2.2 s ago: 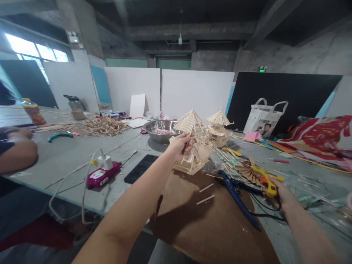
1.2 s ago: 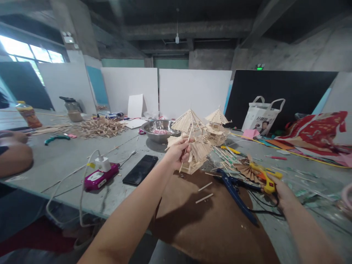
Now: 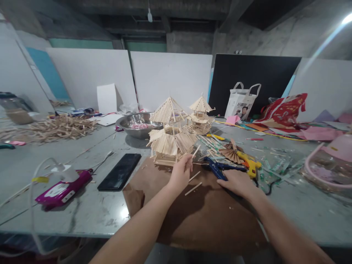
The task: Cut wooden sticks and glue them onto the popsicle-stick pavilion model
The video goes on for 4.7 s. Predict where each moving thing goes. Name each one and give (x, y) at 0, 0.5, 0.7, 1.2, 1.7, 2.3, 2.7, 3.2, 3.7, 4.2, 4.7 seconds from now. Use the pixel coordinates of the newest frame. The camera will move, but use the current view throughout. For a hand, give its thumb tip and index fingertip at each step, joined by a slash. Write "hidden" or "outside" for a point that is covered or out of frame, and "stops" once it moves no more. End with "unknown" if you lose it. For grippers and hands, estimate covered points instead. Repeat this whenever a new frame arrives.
blue pipe cutter: (217, 168) (235, 143) (238, 142) (237, 146) (226, 150) (223, 146) (216, 140) (230, 149) (209, 160) (226, 146) (238, 154)
thin wooden stick: (194, 153) (196, 155) (197, 155) (198, 156) (197, 155) (194, 153) (191, 151) (201, 157) (197, 154) (192, 152) (205, 160)
left hand: (192, 160)/(196, 159) (195, 163)/(198, 160) (195, 162)/(199, 160) (199, 162)/(201, 161) (199, 160)/(199, 161) (196, 158)/(195, 159) (194, 157)/(193, 157) (204, 163)/(205, 163) (204, 169)/(203, 163) (194, 157)/(195, 158) (204, 166)/(207, 165)
right hand: (218, 180)/(225, 182) (232, 162)/(232, 158) (238, 160)/(237, 156) (239, 158)/(232, 157) (224, 164)/(219, 162) (225, 169)/(219, 168) (236, 179)/(223, 165) (226, 177)/(211, 172) (223, 181)/(212, 168) (230, 164)/(228, 152) (232, 170)/(215, 164)

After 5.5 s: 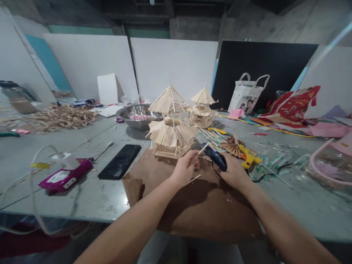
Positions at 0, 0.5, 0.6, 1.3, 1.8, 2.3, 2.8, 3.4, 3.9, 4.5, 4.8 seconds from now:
blue pipe cutter: (216, 157) (214, 160) (214, 160) (213, 162) stops
left hand: (198, 156)/(202, 157) (200, 158)/(199, 166) (200, 158)/(199, 166) (201, 159)/(200, 168) (201, 159)/(201, 167) (203, 160)/(204, 165) (203, 160)/(203, 166) (204, 160)/(203, 166) (203, 161)/(204, 163) (205, 161)/(205, 169) (205, 162)/(202, 169)
right hand: (220, 168)/(217, 154) (222, 171)/(215, 156) (222, 171)/(215, 156) (222, 173)/(213, 159) (219, 172)/(216, 165) (219, 172)/(213, 162) (219, 173)/(215, 166) (219, 173)/(213, 161) (218, 171)/(215, 165) (219, 173)/(212, 159) (220, 174)/(211, 159)

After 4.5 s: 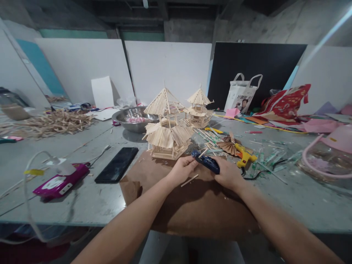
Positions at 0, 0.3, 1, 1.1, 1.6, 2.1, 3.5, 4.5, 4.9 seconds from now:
thin wooden stick: (201, 155) (201, 156) (201, 155) (200, 155) (197, 153) (202, 164) (175, 180) stops
left hand: (202, 161)/(201, 169) (201, 162)/(199, 169) (200, 162)/(199, 168) (200, 161)/(200, 167) (197, 159)/(199, 166) (198, 167)/(196, 171) (199, 179)/(200, 178) stops
right hand: (216, 172)/(209, 159) (217, 173)/(208, 159) (216, 173)/(211, 165) (216, 172)/(209, 161) (213, 166)/(215, 154) (208, 166)/(204, 155) (206, 176)/(205, 173) stops

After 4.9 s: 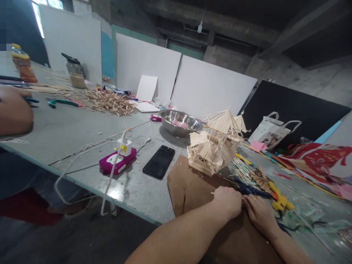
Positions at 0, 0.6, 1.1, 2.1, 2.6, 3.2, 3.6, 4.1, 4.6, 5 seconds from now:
thin wooden stick: (212, 193) (212, 194) (209, 187) (221, 189) (228, 189) stops
large two-tier stick pavilion model: (215, 143) (215, 143) (215, 143) (215, 143) (215, 143) (215, 143) (217, 142) (219, 142) (226, 146) (226, 146)
left hand: (238, 202)/(238, 202) (238, 202)/(237, 202) (240, 188)/(233, 190) (238, 185)/(235, 187) (232, 164)/(234, 160) (218, 157)/(210, 147) unknown
right hand: (244, 202)/(242, 200) (244, 201)/(242, 201) (242, 196)/(240, 197) (246, 195)/(243, 194) stops

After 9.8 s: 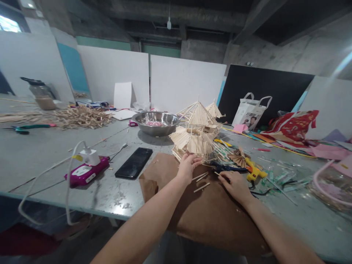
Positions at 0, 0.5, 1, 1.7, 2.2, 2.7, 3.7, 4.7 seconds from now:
left hand: (196, 156)/(193, 156) (195, 155)/(191, 155) (194, 154)/(191, 155) (192, 153)/(189, 154) (190, 153)/(187, 153) (186, 152)/(183, 152) (191, 158)/(188, 155) (215, 180)/(213, 183)

